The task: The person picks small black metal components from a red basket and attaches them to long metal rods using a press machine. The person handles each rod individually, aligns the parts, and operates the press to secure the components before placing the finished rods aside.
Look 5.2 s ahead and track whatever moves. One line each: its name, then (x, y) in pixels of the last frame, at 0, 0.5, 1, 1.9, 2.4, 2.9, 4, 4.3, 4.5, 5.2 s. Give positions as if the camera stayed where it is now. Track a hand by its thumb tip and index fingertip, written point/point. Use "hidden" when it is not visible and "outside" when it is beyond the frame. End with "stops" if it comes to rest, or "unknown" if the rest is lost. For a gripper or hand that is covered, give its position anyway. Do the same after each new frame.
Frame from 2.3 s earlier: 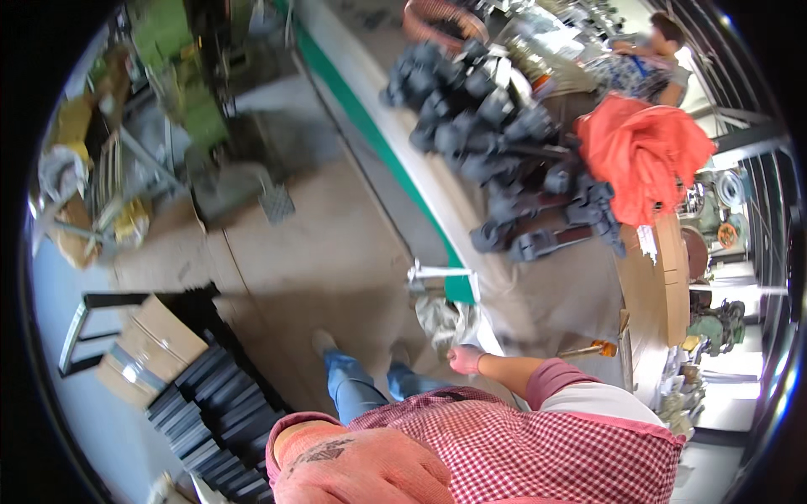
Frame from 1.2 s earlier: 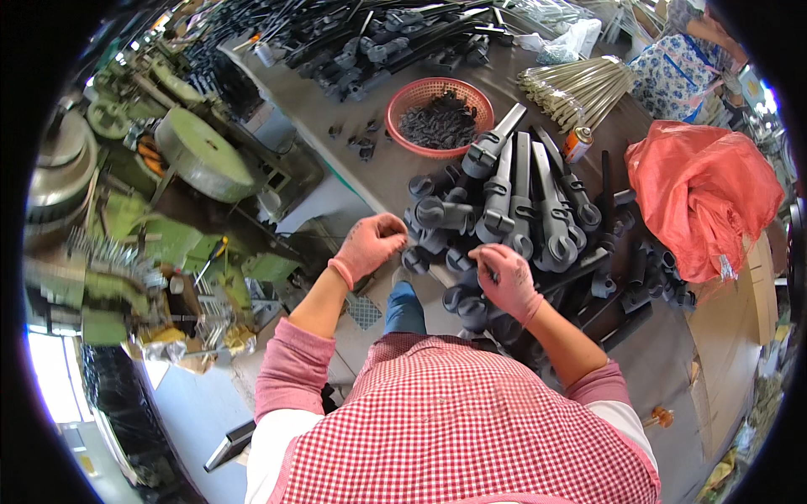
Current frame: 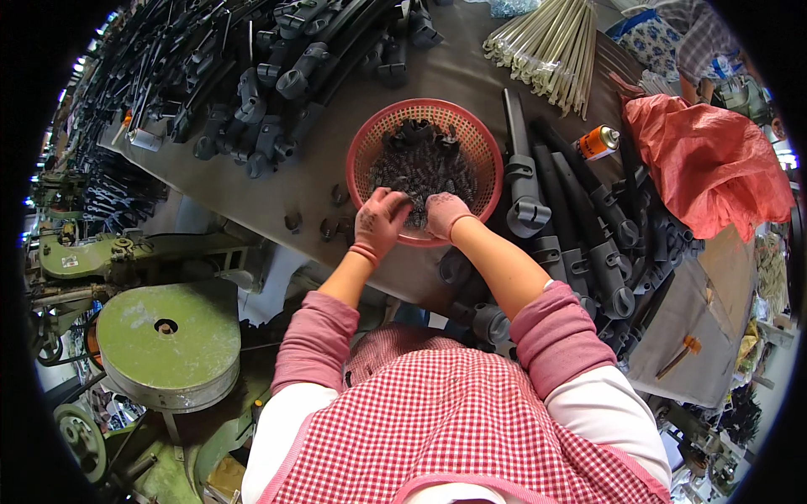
small black plastic clip: (403, 202) (416, 174) (443, 219) (385, 259) (385, 259) (385, 259) (385, 259) hidden hidden hidden
small black plastic clip: hidden hidden hidden hidden (411, 155) (438, 168) (434, 267) (382, 256) hidden hidden
left hand: (407, 206)/(403, 197) (412, 185)/(427, 187) (427, 228)/(430, 223) (407, 160)/(410, 149) (414, 167)/(414, 168) (446, 184)/(448, 173) (423, 277)/(428, 260) (416, 275)/(413, 263) (438, 218)/(437, 209) (471, 230)/(479, 213)
right hand: (433, 223)/(436, 217) (451, 186)/(452, 178) (443, 224)/(436, 225) (470, 202)/(457, 172) (458, 182)/(458, 172) (467, 188)/(453, 183) (449, 269)/(443, 269) (498, 236)/(486, 235) (505, 236)/(492, 238) (494, 236)/(484, 234)

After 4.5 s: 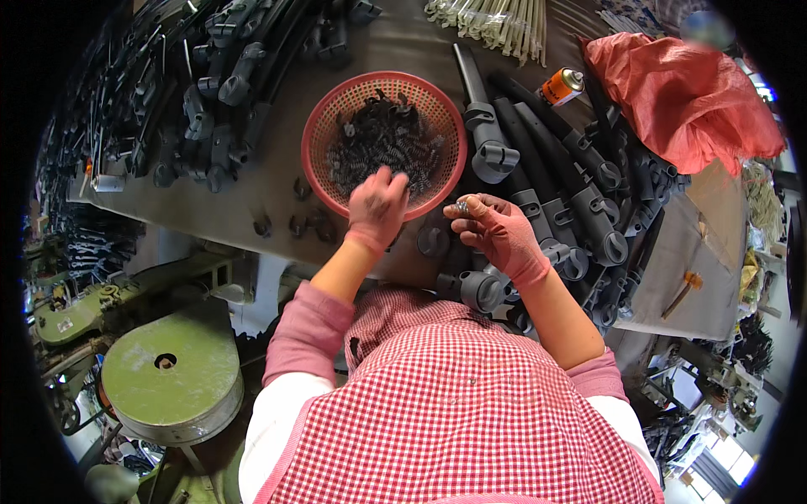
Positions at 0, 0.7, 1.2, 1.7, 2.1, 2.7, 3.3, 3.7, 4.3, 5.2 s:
small black plastic clip: hidden (414, 190) (398, 199) (394, 188) (427, 164) (453, 182) (547, 246) (477, 277) (488, 240) (508, 170)
small metal coil spring: (463, 207) (449, 199) (434, 198) (449, 181) (451, 180) hidden hidden (492, 294) (504, 260) (525, 190)
left hand: (405, 192)/(402, 182) (435, 199)/(441, 179) (419, 193)/(429, 191) (410, 181)/(415, 179) (424, 175)/(439, 172) (442, 195)/(448, 187) (556, 259)/(558, 255) (472, 298)/(477, 272) (346, 222)/(341, 213) (488, 184)/(493, 175)
right hand: (476, 198)/(463, 202) (461, 201)/(451, 200) (441, 206)/(435, 202) (458, 184)/(452, 177) (465, 181)/(460, 176) (507, 231)/(509, 223) (584, 284)/(583, 278) (486, 311)/(487, 283) (385, 264)/(377, 253) (528, 204)/(527, 187)

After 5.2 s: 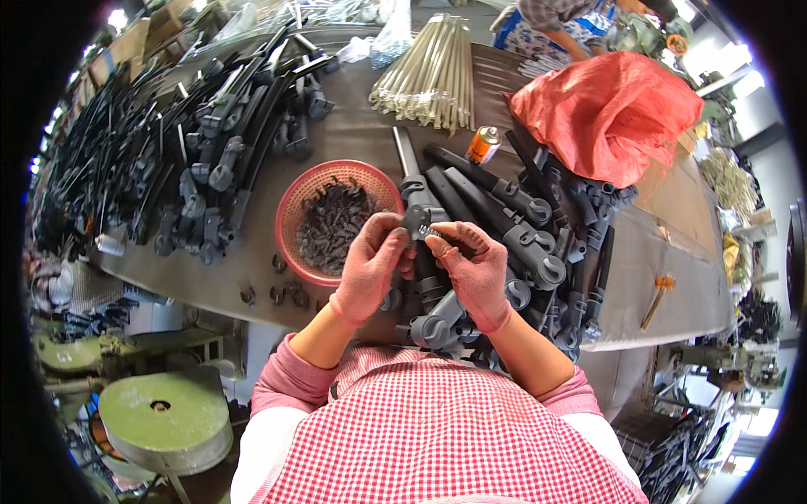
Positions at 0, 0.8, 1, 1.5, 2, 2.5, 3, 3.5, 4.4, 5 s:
small black plastic clip: (417, 220) (344, 318) (333, 305) hidden hidden hidden hidden hidden hidden hidden
small black plastic clip: hidden hidden hidden hidden (321, 221) (316, 222) (311, 218) (329, 236) hidden hidden
small metal coil spring: hidden hidden hidden hidden (364, 217) (330, 221) (347, 215) hidden hidden hidden
left hand: (400, 233)/(405, 226) (352, 338)/(344, 332) (347, 324)/(340, 315) (315, 228)/(321, 223) (316, 215)/(322, 210) (331, 233)/(331, 219) (324, 221)/(328, 222) (324, 250)/(328, 246) (324, 214)/(322, 209) (326, 251)/(323, 244)
right hand: (434, 241)/(432, 229) (403, 304)/(396, 294) (374, 261)/(374, 253) (375, 255)/(377, 254) (371, 209)/(362, 219) (337, 217)/(331, 230) (351, 215)/(351, 216) (340, 243)/(334, 241) (377, 333)/(376, 327) (381, 240)/(385, 237)

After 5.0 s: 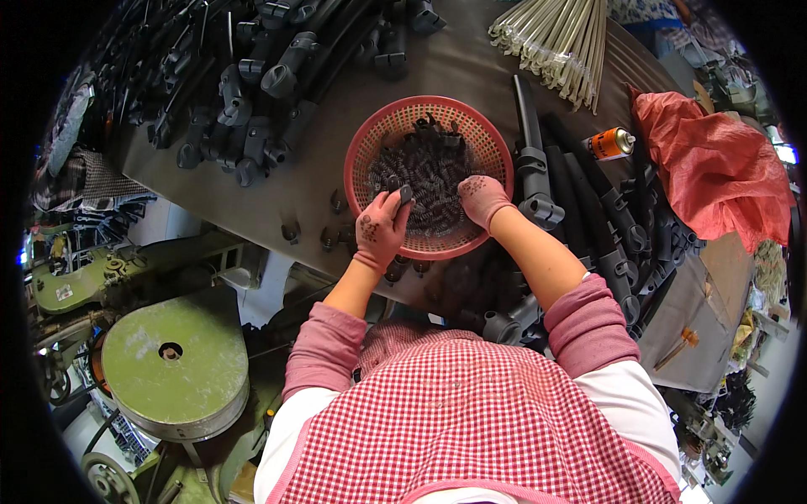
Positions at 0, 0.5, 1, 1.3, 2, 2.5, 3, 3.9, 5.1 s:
small black plastic clip: (405, 195) (404, 170) (449, 172) (450, 178) (385, 285) hidden hidden hidden hidden
small black plastic clip: hidden hidden hidden hidden hidden hidden hidden (431, 181) (433, 226)
left hand: (405, 204)/(403, 195) (413, 188)/(410, 177) (441, 186)/(446, 177) (438, 195)/(442, 187) (390, 289)/(384, 276) (398, 215)/(396, 205) (394, 154)/(392, 148) (443, 191)/(451, 178) (426, 217)/(432, 211)
right hand: (464, 199)/(468, 195) (453, 174)/(452, 175) (463, 185)/(458, 180) (463, 198)/(456, 190) (415, 326)/(419, 310) (468, 192)/(470, 185) (466, 194)/(464, 187) (458, 176)/(449, 182) (456, 221)/(453, 216)

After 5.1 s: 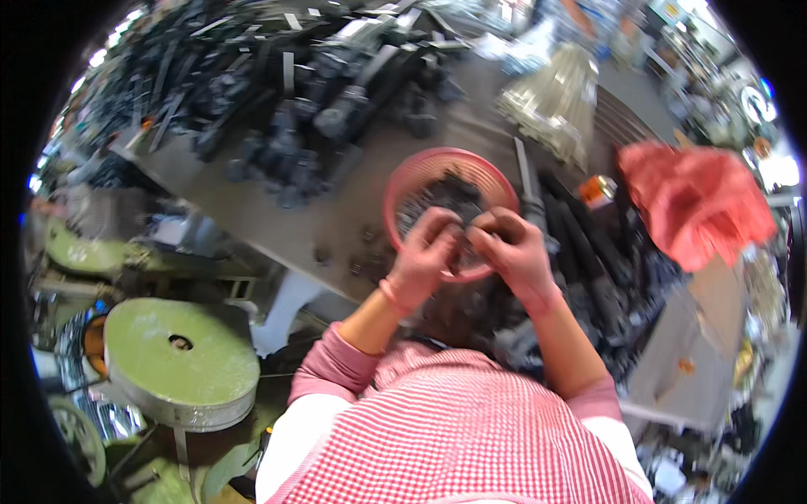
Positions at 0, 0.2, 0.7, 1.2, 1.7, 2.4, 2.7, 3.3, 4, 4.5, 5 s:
small black plastic clip: hidden hidden hidden hidden (423, 196) (477, 223) (467, 221) (467, 236) (496, 226) (450, 265) hidden
small metal coil spring: hidden hidden (481, 292) (503, 278) (499, 249) (489, 234) (492, 240) (498, 232) hidden hidden hidden
left hand: (456, 229)/(460, 226) (448, 255)/(447, 253) (402, 326)/(399, 318) (444, 200)/(443, 191) (428, 198)/(421, 190) (478, 241)/(482, 228) (474, 231)/(475, 225) (480, 238)/(483, 229) (486, 237)/(488, 234) (443, 278)/(447, 260) (401, 268)/(399, 259)
right hand: (480, 230)/(477, 228) (458, 253)/(454, 253) (489, 281)/(482, 287) (513, 281)/(504, 278) (507, 249)/(501, 251) (494, 237)/(485, 243) (497, 243)/(489, 235) (505, 232)/(500, 230) (504, 242)/(496, 233) (459, 298)/(454, 277) (415, 323)/(414, 318)

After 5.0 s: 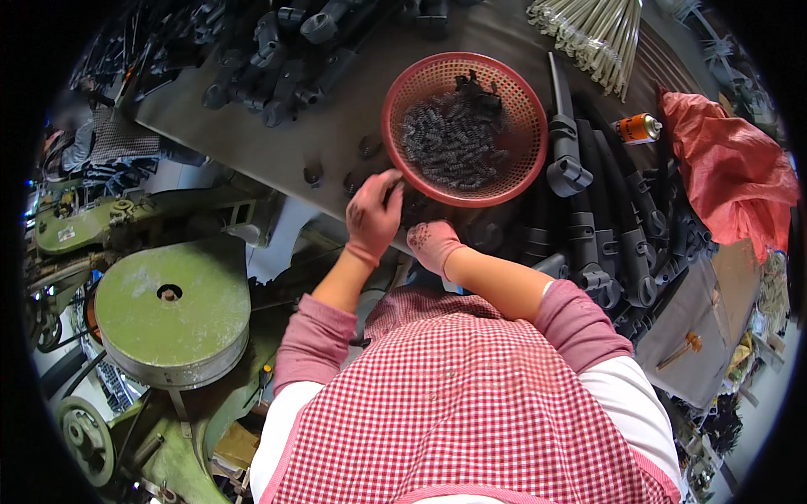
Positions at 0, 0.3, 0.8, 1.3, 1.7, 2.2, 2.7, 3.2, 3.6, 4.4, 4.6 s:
small black plastic clip: hidden hidden (457, 109) (485, 163) (435, 194) (378, 156) (340, 132) stops
small black plastic clip: hidden hidden hidden hidden hidden hidden (469, 115) (446, 136) (457, 136) (469, 120) (467, 117)
small metal coil spring: hidden hidden hidden hidden hidden hidden hidden (478, 141) (477, 141) (488, 128) (483, 123)
left hand: (402, 189)/(401, 179) (475, 114)/(477, 101) (471, 111)/(468, 109) (470, 174)/(474, 167) (425, 208)/(431, 190) (348, 134)/(338, 132) (475, 118)/(466, 113) (457, 135)/(453, 123) (475, 137)/(479, 131) (482, 122)/(480, 127) (478, 118)/(476, 123)
right hand: (420, 250)/(419, 244) (440, 248)/(440, 241) (512, 197)/(504, 194) (494, 182)/(487, 175) (446, 220)/(435, 208) (494, 161)/(495, 144) (487, 154)/(484, 150) (484, 148)/(485, 152) (488, 142)/(478, 149) (493, 134)/(484, 133) (493, 129)/(484, 132)

